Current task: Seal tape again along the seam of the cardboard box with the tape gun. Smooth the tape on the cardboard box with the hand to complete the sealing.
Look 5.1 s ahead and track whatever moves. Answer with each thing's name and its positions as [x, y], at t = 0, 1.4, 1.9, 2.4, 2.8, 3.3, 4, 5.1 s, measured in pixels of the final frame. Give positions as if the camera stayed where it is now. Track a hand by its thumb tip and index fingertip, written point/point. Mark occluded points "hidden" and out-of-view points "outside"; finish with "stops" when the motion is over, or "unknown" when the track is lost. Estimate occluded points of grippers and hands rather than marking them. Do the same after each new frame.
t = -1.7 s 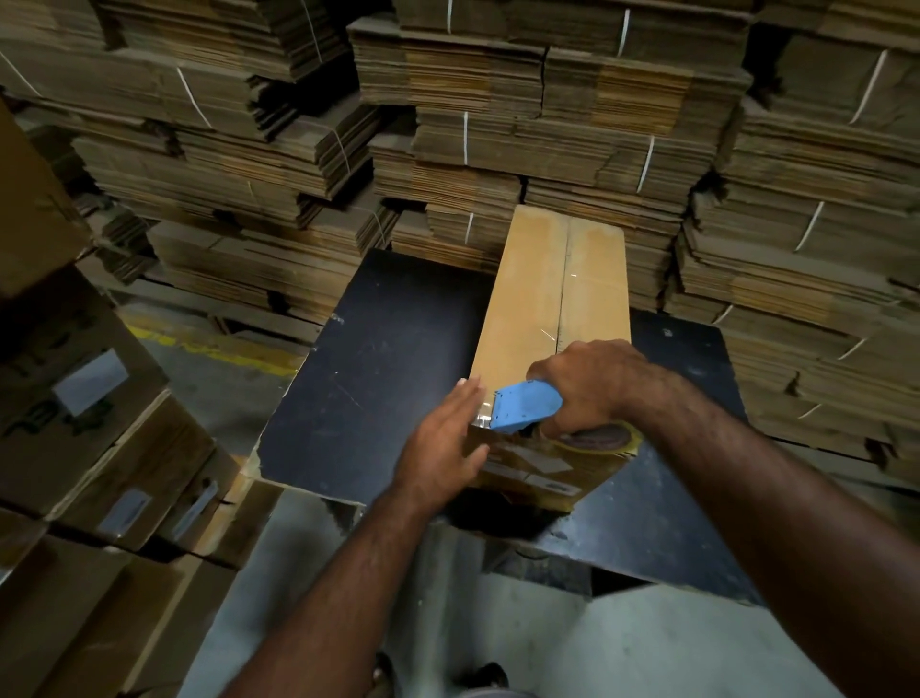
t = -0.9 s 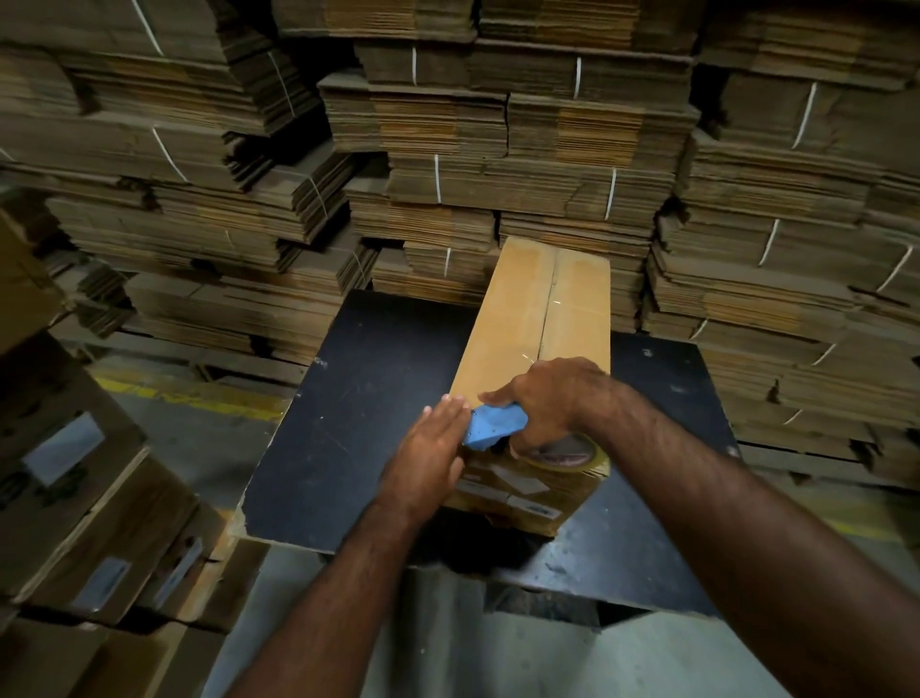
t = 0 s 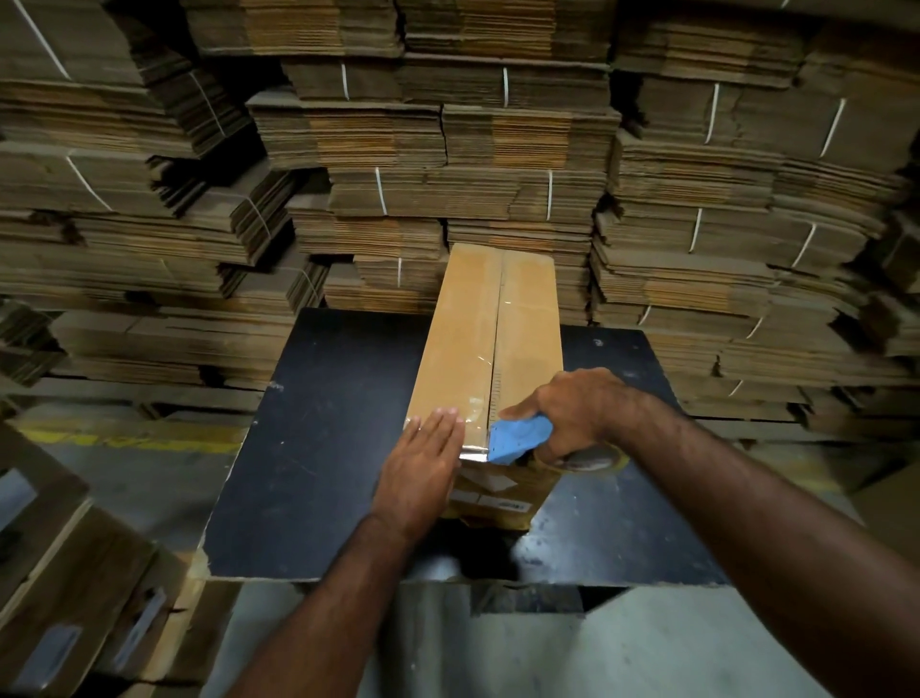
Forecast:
blue tape gun with tape roll: [539, 440] [578, 445] [578, 452] [613, 460] [614, 462] [597, 467] [596, 489] [658, 508]
left hand: [446, 480]/[454, 428] [516, 492]/[512, 433] [519, 507]/[528, 439] [532, 500]/[529, 434] [579, 510]/[584, 445] [558, 499]/[567, 447] [554, 493]/[566, 446] [516, 468]/[511, 439]
right hand: [535, 454]/[495, 408] [605, 464]/[562, 413] [606, 471]/[569, 413] [645, 482]/[611, 421] [643, 477]/[606, 421] [624, 473]/[591, 419] [624, 495]/[597, 449] [599, 423]/[590, 406]

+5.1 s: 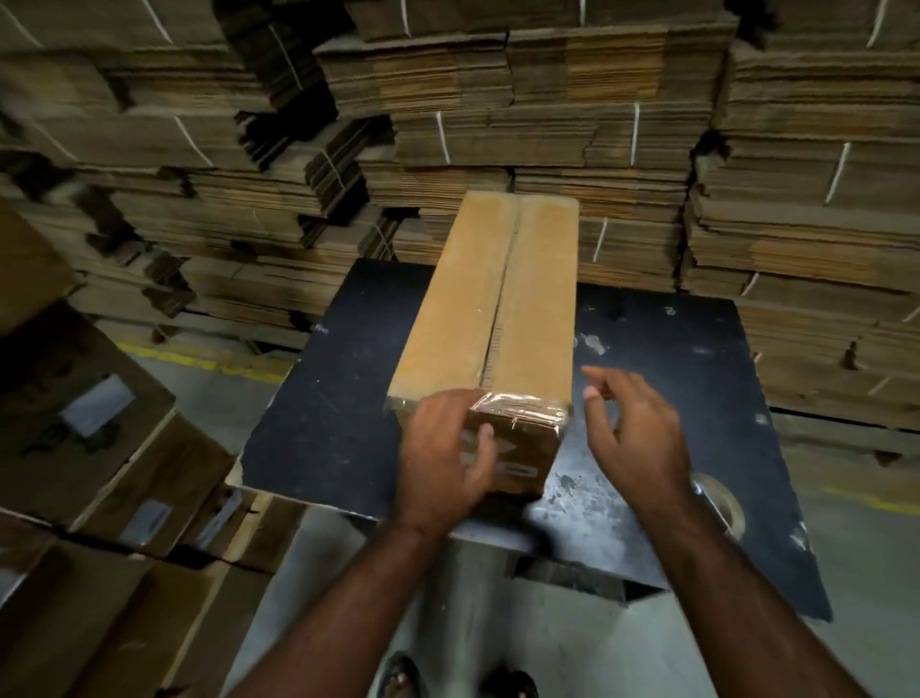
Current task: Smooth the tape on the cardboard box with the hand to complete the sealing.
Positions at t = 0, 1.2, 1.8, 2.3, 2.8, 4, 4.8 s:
left hand: [485, 427]/[483, 395] [387, 390]/[375, 391] [378, 370]/[391, 340] [411, 394]/[421, 360] [406, 390]/[423, 357] [401, 401]/[423, 368] [487, 421]/[505, 385]
right hand: [593, 390]/[587, 371] [394, 402]/[407, 359] [410, 394]/[430, 353] [432, 398]/[449, 359] [439, 398]/[455, 368] [502, 425]/[501, 383] [529, 420]/[526, 386]

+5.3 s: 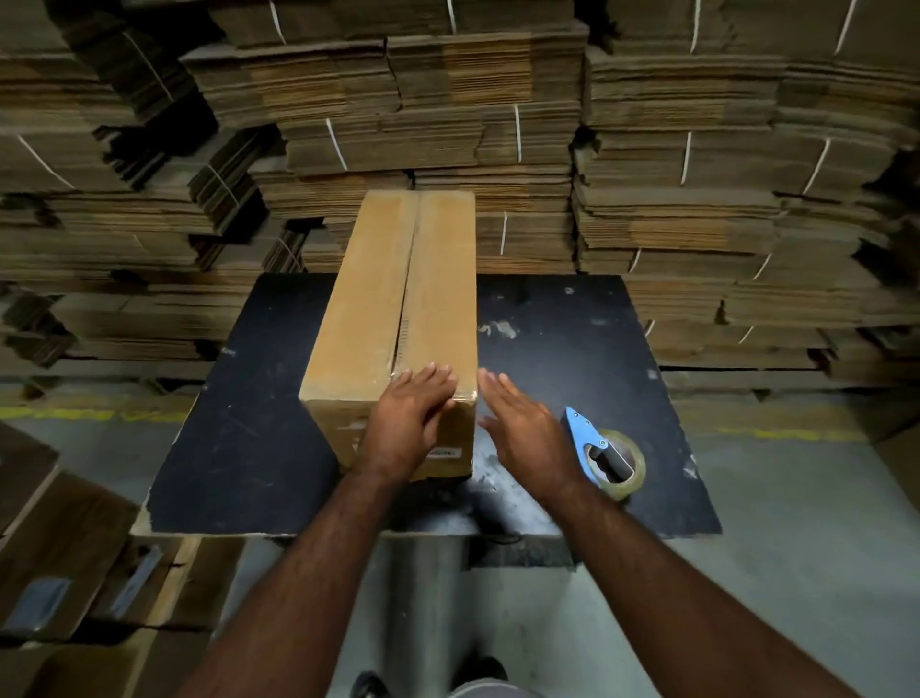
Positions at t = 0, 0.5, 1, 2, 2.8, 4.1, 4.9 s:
left hand: [439, 409]/[451, 375] [432, 420]/[464, 382] [427, 425]/[462, 379] [427, 423]/[449, 382] [429, 422]/[450, 383] [377, 444]/[412, 384] [352, 420]/[330, 368]
right hand: [484, 422]/[482, 375] [459, 415]/[483, 378] [469, 378]/[487, 365] [480, 329]/[477, 344] [478, 376]/[476, 379] [440, 405]/[435, 377] [475, 417]/[499, 378]

